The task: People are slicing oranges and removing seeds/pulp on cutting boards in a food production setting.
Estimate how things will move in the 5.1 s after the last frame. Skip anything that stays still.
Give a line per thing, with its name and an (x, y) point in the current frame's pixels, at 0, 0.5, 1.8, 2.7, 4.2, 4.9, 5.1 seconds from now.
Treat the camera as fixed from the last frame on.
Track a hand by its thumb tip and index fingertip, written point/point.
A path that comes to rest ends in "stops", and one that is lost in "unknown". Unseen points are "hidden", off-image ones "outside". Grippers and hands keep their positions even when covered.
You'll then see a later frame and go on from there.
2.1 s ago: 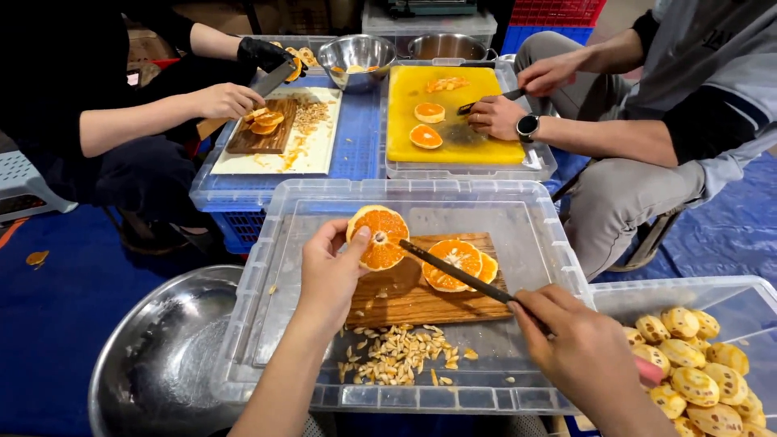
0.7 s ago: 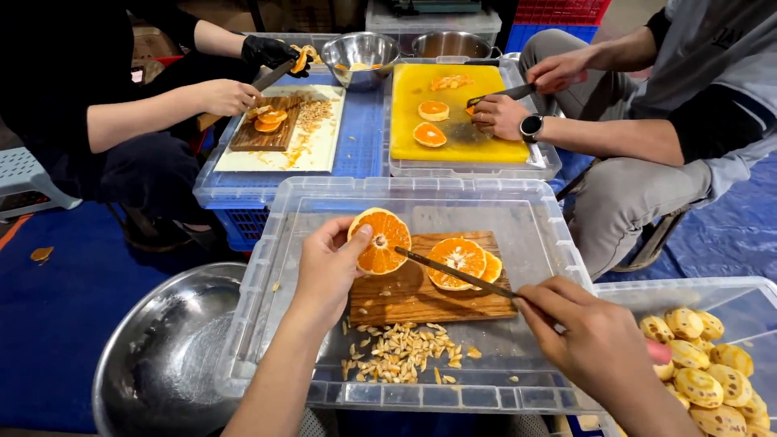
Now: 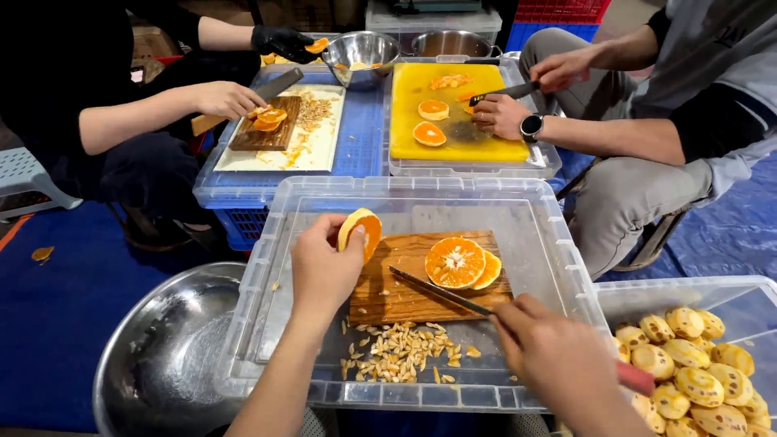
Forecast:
black-bladed knife with pink handle: (483, 312) (479, 328) (497, 291) (496, 296) (497, 301) (495, 304) (498, 315)
round orange slice: (361, 234) (372, 253) (389, 261) (390, 260) (394, 280) (393, 269) (391, 271)
left hand: (358, 227)/(359, 228) (378, 238)/(376, 224) (379, 240)/(389, 231) (377, 239)/(389, 230) (394, 252)/(404, 246) (389, 245)/(396, 239) (388, 245)/(395, 241)
right hand: (491, 324)/(491, 318) (495, 342)/(493, 336) (518, 304)/(514, 300) (514, 309)/(510, 301) (514, 309)/(510, 311) (510, 318)/(505, 306) (515, 323)/(514, 320)

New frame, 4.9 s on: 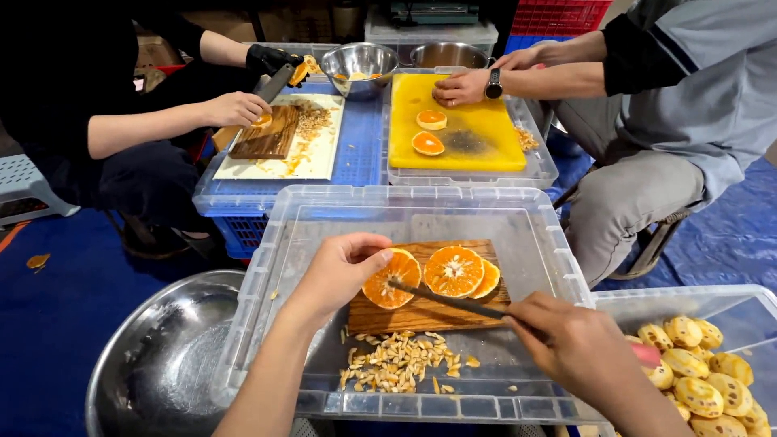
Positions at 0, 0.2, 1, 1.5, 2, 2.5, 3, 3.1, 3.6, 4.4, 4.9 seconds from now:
black-bladed knife with pink handle: (494, 313) (497, 324) (485, 319) (488, 319) (480, 327) (487, 322) (501, 304) (498, 307) stops
left hand: (389, 254)/(396, 248) (387, 254)/(394, 250) (384, 252)/(391, 247) (383, 248)/(389, 243) (380, 246)/(385, 241) (377, 245)/(383, 240) (377, 254)/(388, 240) (379, 254)/(389, 239) (389, 255)/(396, 244) (384, 256)/(381, 230) (393, 252)/(396, 245)
right hand: (509, 327)/(504, 315) (514, 332)/(513, 329) (503, 331)/(502, 323) (506, 330)/(503, 320) (493, 342)/(492, 334) (498, 338)/(497, 330) (522, 319)/(519, 314) (516, 319)/(514, 315) (505, 322)/(503, 316) (514, 320)/(513, 316) (512, 321)/(509, 315)

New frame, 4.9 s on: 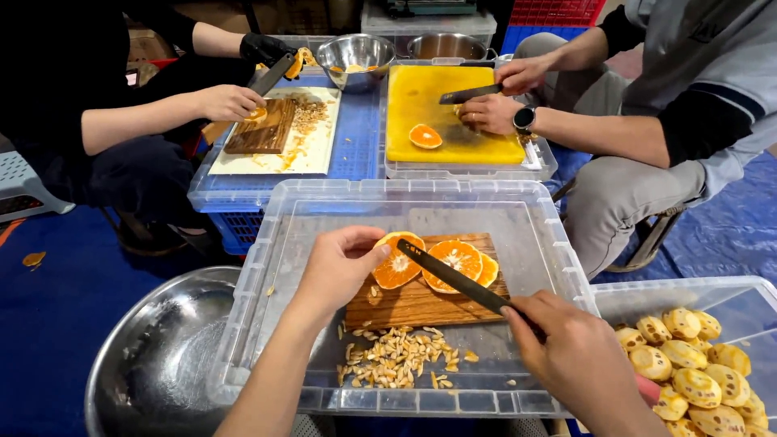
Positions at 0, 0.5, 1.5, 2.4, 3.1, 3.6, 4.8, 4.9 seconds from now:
left hand: (390, 246)/(394, 239) (396, 248)/(400, 243) (392, 250)/(404, 246) (389, 250)/(396, 242) (392, 256)/(403, 245) (379, 265)/(398, 233) (389, 254)/(397, 247) (389, 254)/(398, 250)
right hand: (510, 314)/(508, 308) (515, 319)/(517, 319) (532, 305)/(528, 301) (512, 310)/(509, 306) (519, 309)/(516, 306) (531, 306)/(527, 301) (512, 309)/(509, 312) (511, 306)/(510, 309)

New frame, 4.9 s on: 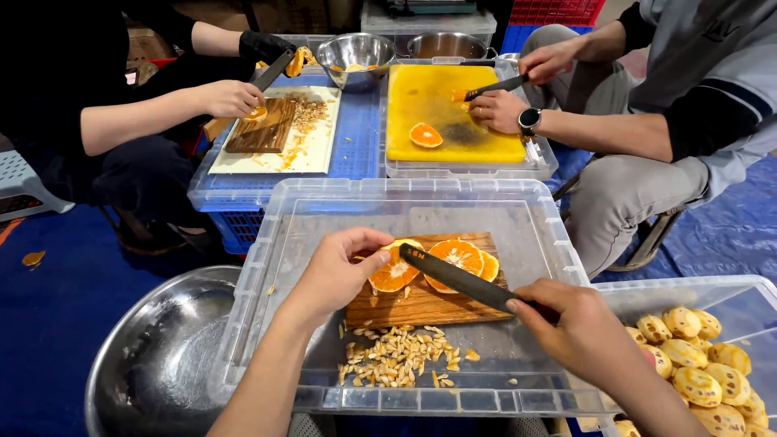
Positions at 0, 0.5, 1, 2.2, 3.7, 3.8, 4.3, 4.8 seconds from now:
round orange slice: (396, 266) (394, 269) (394, 267) (396, 274) (398, 267) (397, 267) (397, 264) (365, 240)
left hand: (390, 253)/(399, 248) (385, 255)/(396, 252) (384, 254)/(392, 248) (390, 260)/(404, 254) (388, 253)/(401, 242) (387, 251)/(400, 242) (386, 248)/(397, 237) (350, 225)/(353, 215)
right hand: (512, 305)/(511, 308) (518, 302)/(516, 300) (521, 307)/(518, 308) (513, 303)/(508, 307) (519, 303)/(515, 298) (516, 306)/(513, 300) (501, 318)/(497, 313) (504, 325)/(505, 316)

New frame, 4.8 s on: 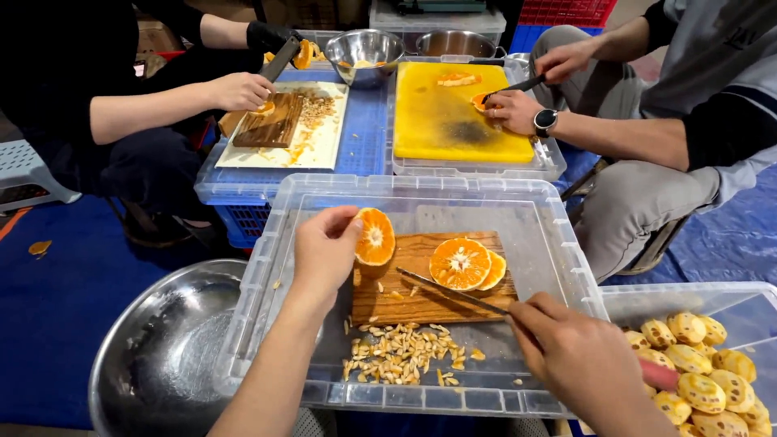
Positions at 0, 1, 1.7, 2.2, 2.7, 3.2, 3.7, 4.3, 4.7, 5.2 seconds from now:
black-bladed knife with pink handle: (495, 310) (497, 305) (495, 305) (494, 307) (496, 300) (505, 292) (506, 296) (502, 299) (509, 290) (509, 291)
round orange slice: (373, 237) (396, 256) (399, 261) stops
left hand: (358, 222)/(361, 211) (382, 252)/(399, 231) (392, 252)/(402, 234) stops
right hand: (511, 326)/(512, 316) (518, 320)/(515, 315) (513, 320)/(510, 316) (508, 319)/(503, 322) (514, 306)/(505, 312) (526, 304)/(522, 294) (530, 307)/(523, 300) (521, 309)/(516, 304) (531, 303)/(525, 297) (531, 304)/(526, 296)

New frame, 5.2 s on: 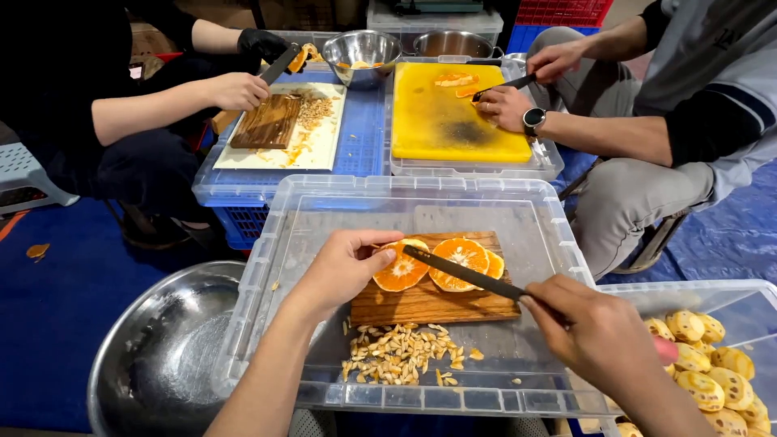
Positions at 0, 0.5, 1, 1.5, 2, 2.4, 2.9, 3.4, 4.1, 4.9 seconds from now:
left hand: (395, 251)/(405, 237) (380, 254)/(404, 234) (380, 258)/(404, 231) (387, 257)/(395, 235) (396, 253)/(407, 246) stops
right hand: (529, 303)/(525, 295) (530, 303)/(528, 296) (522, 314)/(518, 307) (526, 308)/(521, 304) (520, 308)/(515, 305) (521, 309)/(516, 313) (520, 311)/(511, 323) (536, 301)/(531, 302) (530, 301)/(526, 301) (531, 307)/(526, 306)

